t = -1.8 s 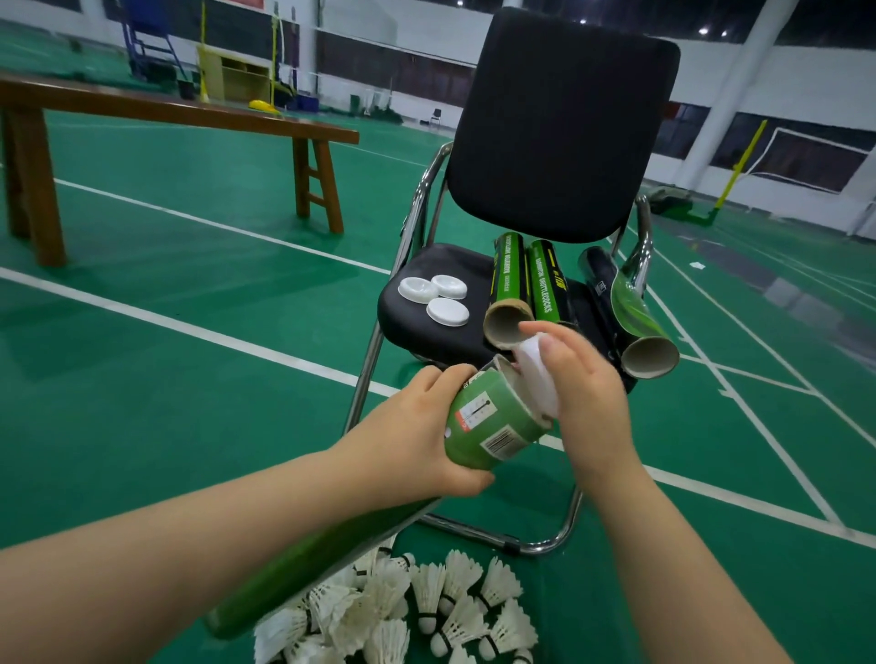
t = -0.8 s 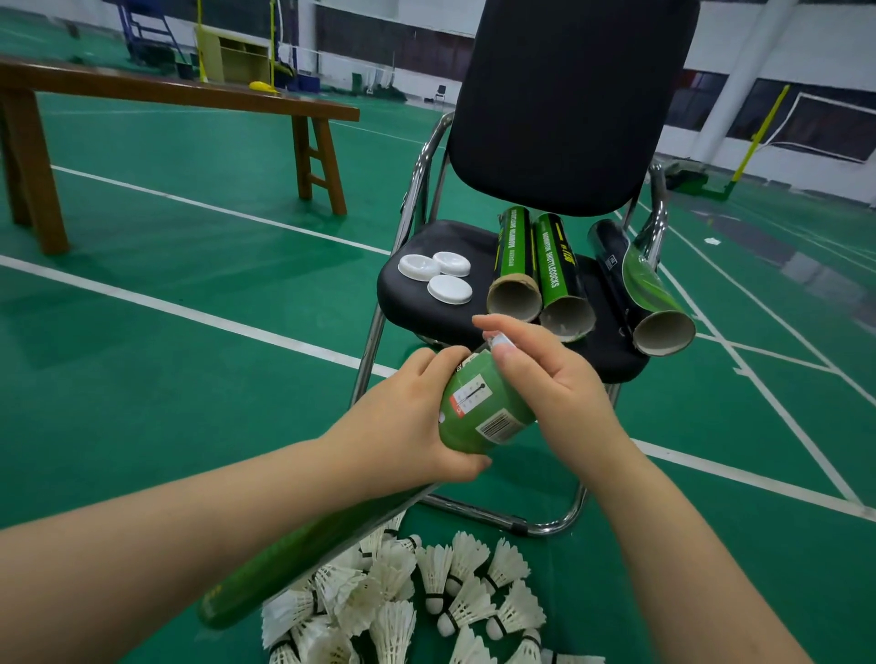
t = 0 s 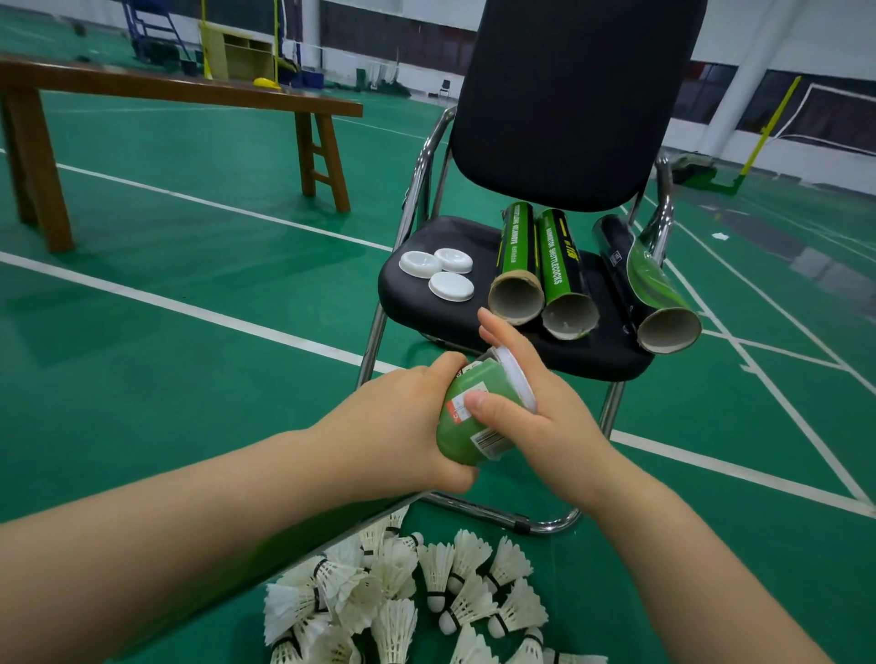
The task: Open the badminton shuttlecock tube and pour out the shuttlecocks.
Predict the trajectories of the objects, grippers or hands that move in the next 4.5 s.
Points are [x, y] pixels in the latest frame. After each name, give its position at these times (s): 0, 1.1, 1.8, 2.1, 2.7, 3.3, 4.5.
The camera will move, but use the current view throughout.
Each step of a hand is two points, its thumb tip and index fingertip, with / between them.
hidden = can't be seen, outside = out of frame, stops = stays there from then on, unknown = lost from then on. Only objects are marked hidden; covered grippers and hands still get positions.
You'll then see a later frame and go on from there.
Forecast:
green shuttlecock tube with barcode label: [335, 509] [283, 489] [331, 545] [318, 558] [333, 493] [535, 148] [621, 258]
white plastic tube cap: [515, 378] [523, 449] [494, 437] [490, 443] [513, 406] [724, 201] hidden
left hand: [477, 465]/[475, 387] [471, 499]/[511, 373] [452, 511]/[473, 398] [449, 518]/[467, 413] [457, 477]/[476, 377] [593, 263]/[674, 109] [551, 341]/[549, 285]
right hand: [467, 398]/[484, 300] [485, 396]/[476, 411] [488, 396]/[448, 410] [463, 398]/[439, 411] [483, 351]/[461, 361] [619, 215]/[718, 127] [567, 345]/[599, 285]

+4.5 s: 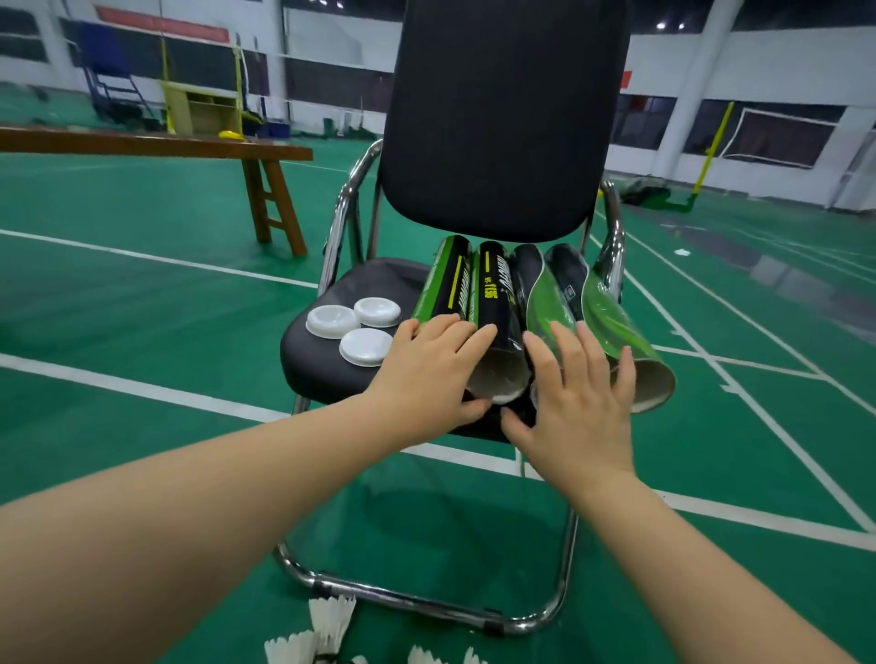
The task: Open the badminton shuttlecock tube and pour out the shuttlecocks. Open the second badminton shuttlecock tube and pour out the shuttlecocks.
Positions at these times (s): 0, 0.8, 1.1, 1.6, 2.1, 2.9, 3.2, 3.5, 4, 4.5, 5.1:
green shuttlecock tube with barcode label: [543, 308] [545, 268] [545, 268] [545, 268] [545, 268] hidden hidden hidden hidden hidden hidden
black and green HANGYU tube: [495, 315] [507, 280] [325, 389] outside outside outside outside outside outside outside outside
white feather shuttlecock: hidden hidden hidden hidden hidden outside [334, 637] outside hidden hidden hidden
left hand: [482, 411]/[477, 337] [458, 415]/[474, 295] [422, 445]/[473, 252] outside/[225, 558] outside/[267, 586] outside/[239, 618] outside/[222, 625] outside/[225, 635] outside/[222, 625] outside/[187, 655] outside
right hand: [506, 411]/[534, 336] [504, 401]/[514, 322] [365, 473]/[429, 329] outside/[166, 639] outside/[225, 652] outside [343, 632]/[333, 659] outside [302, 657]/[291, 657] outside outside

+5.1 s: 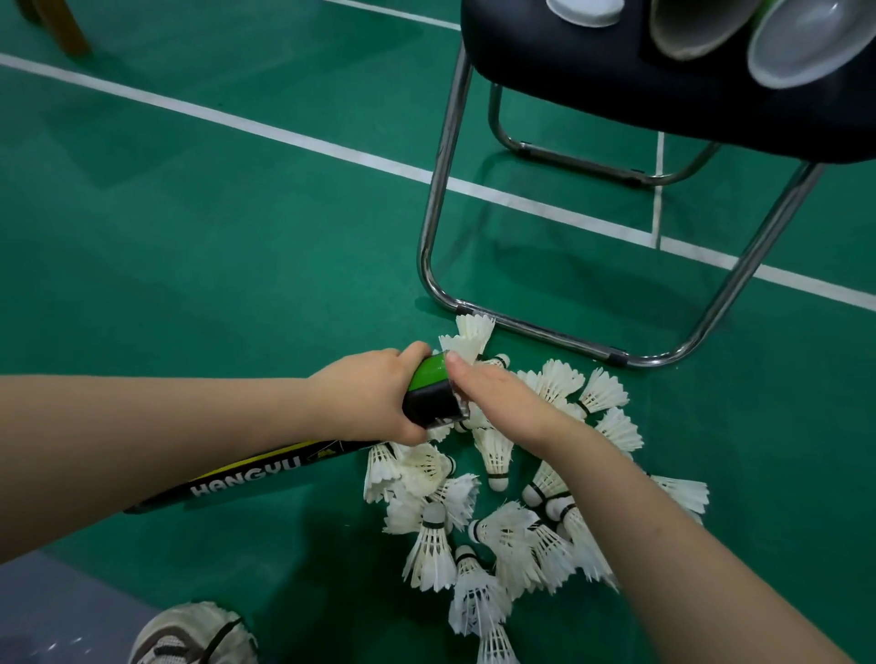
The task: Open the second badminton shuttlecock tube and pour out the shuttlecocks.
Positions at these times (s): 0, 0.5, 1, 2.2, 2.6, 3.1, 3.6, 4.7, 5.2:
black and green HANGYU tube: [298, 441] [295, 428] [264, 428] [337, 408] [272, 437] [242, 446] [272, 458] [298, 403] [301, 413]
white feather shuttlecock: [460, 349] [460, 349] [460, 349] [460, 349] [461, 347] [470, 325] [435, 373] hidden hidden
white feather shuttlecock: [475, 333] [475, 333] [475, 333] [475, 333] [475, 333] [475, 333] [475, 333] [471, 345] [471, 309]
left hand: [428, 428]/[431, 356] [416, 408]/[414, 340] [386, 404]/[380, 337] [413, 428]/[425, 358] [413, 391]/[399, 326] [385, 397]/[371, 333] [422, 431]/[415, 367] [422, 362]/[403, 307] [437, 370]/[418, 315]
right hand: [440, 355]/[429, 401] [482, 358]/[474, 377] [431, 410]/[442, 392] [393, 430]/[375, 419] [463, 347]/[463, 314] [481, 318]/[482, 331] [415, 369]/[403, 395] [472, 340]/[480, 310] [481, 302]/[480, 309]

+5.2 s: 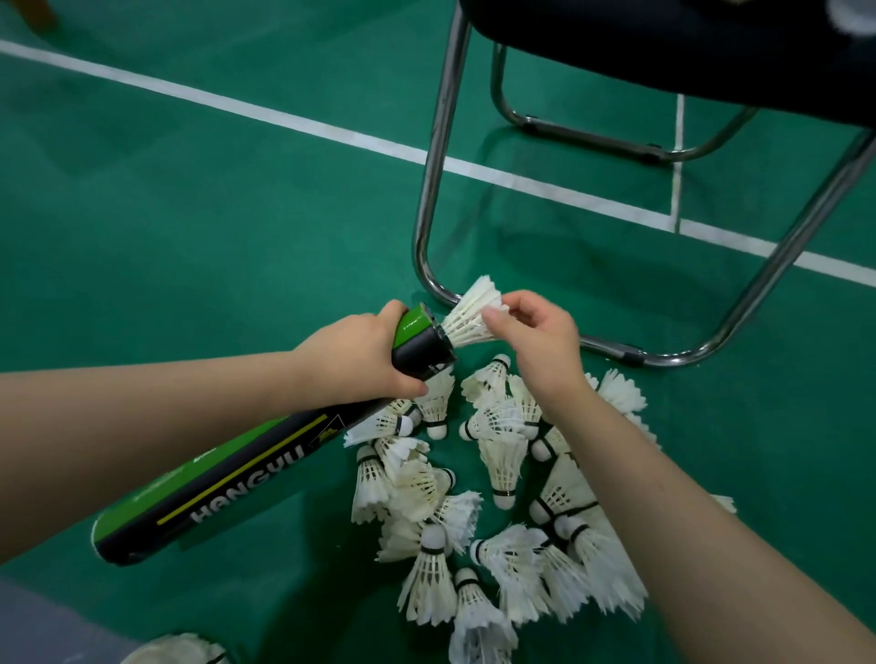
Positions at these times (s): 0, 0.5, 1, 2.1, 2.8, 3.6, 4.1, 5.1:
black and green HANGYU tube: [276, 441] [315, 492] [251, 509] [268, 478] [278, 490] [280, 472] [271, 495] [363, 491]
white feather shuttlecock: [494, 422] [494, 422] [494, 422] [489, 349] hidden hidden hidden hidden
white feather shuttlecock: [526, 403] [526, 403] [526, 403] [526, 403] [526, 403] [526, 403] [522, 445] hidden
left hand: [432, 387]/[410, 323] [496, 484]/[488, 399] [435, 467]/[419, 388] [423, 426]/[406, 353] [441, 442]/[423, 366] [437, 433]/[422, 356] [437, 449]/[421, 375] [534, 481]/[521, 397]
right hand: [481, 308]/[480, 318] [454, 454]/[450, 456] [544, 384]/[546, 367] [511, 330]/[496, 336] [417, 383]/[415, 420] [547, 387]/[545, 381] [525, 426]/[520, 386] [538, 501]/[501, 477]

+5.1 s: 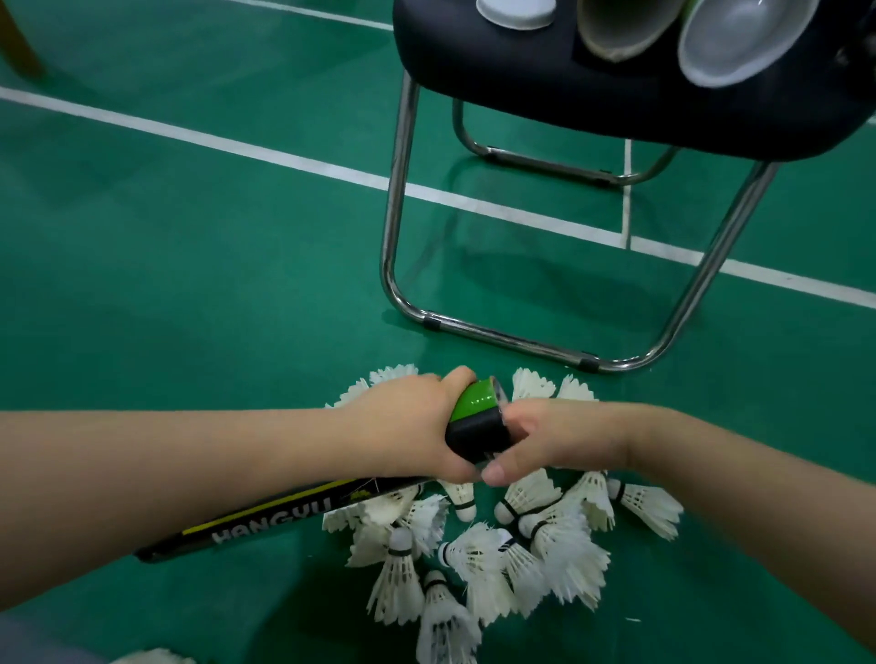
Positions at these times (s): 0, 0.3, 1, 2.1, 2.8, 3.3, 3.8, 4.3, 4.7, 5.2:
black and green HANGYU tube: [322, 486] [323, 489] [329, 480] [362, 483] [359, 485] [348, 489] [347, 489] [331, 490] [338, 491] [332, 492]
white feather shuttlecock: [531, 386] [524, 393] [510, 406] hidden hidden hidden hidden hidden hidden hidden
white feather shuttlecock: [582, 445] [582, 445] [582, 445] hidden [571, 445] [537, 388] hidden hidden hidden hidden
white feather shuttlecock: [528, 494] [528, 494] [528, 494] [528, 494] [528, 494] [528, 494] [528, 494] [528, 494] [525, 487] [534, 395]
left hand: [478, 471]/[467, 396] [471, 458]/[456, 394] [467, 458]/[453, 385] [503, 472]/[495, 405] [499, 457]/[480, 384] [493, 458]/[476, 390] [499, 482]/[487, 411] [477, 467]/[463, 394] stops
right hand: [470, 480]/[443, 464] [507, 374]/[502, 396] [522, 393]/[521, 394] [494, 397]/[494, 423] [588, 446]/[594, 419] [567, 373]/[556, 384] [473, 454]/[466, 460] [532, 488]/[539, 475] [541, 476]/[542, 480] [551, 385]/[547, 402]

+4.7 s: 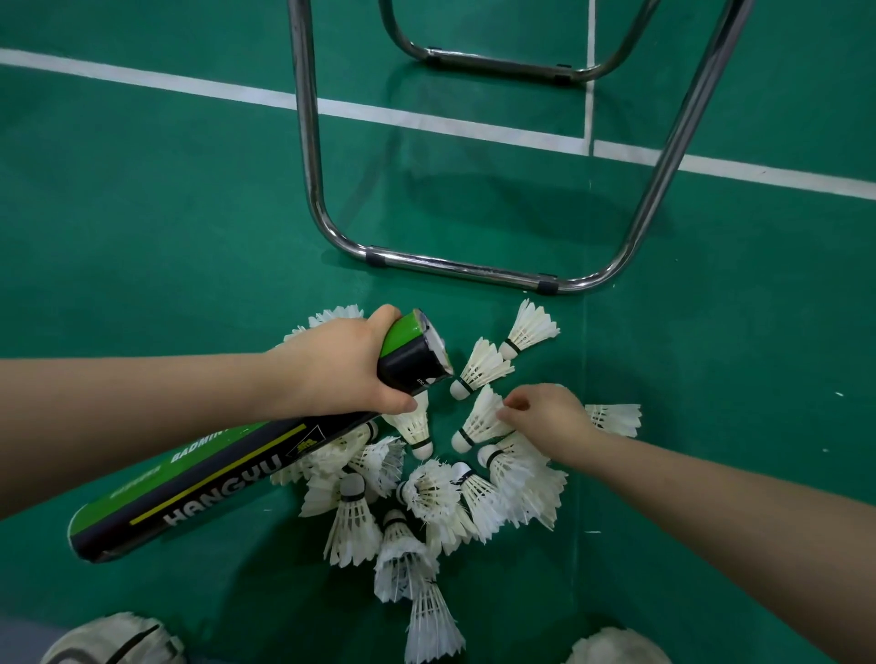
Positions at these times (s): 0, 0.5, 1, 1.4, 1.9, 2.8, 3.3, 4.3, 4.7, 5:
black and green HANGYU tube: [260, 445] [252, 448] [252, 443] [285, 436] [267, 447] [274, 451] [289, 442] [293, 445] [275, 462] [250, 447]
white feather shuttlecock: [482, 418] [463, 319] hidden hidden hidden hidden hidden hidden hidden hidden
white feather shuttlecock: [528, 329] [528, 329] [528, 329] [528, 329] [528, 329] [528, 329] [533, 333] [459, 329] hidden hidden
left hand: [420, 403]/[403, 329] [419, 403]/[402, 335] [414, 427]/[408, 352] [437, 408]/[425, 335] [421, 411]/[406, 338] [437, 422]/[422, 350] [441, 413]/[422, 338] [444, 396]/[420, 329] [452, 410]/[428, 330] [449, 370]/[416, 288]
right hand: [497, 405]/[501, 409] [486, 307]/[478, 326] [416, 410]/[404, 401] [476, 308]/[465, 339] [497, 363]/[498, 364] [409, 380]/[404, 405] [540, 304]/[551, 295] [453, 310]/[442, 336] [421, 417]/[413, 408] [381, 338]/[399, 351]

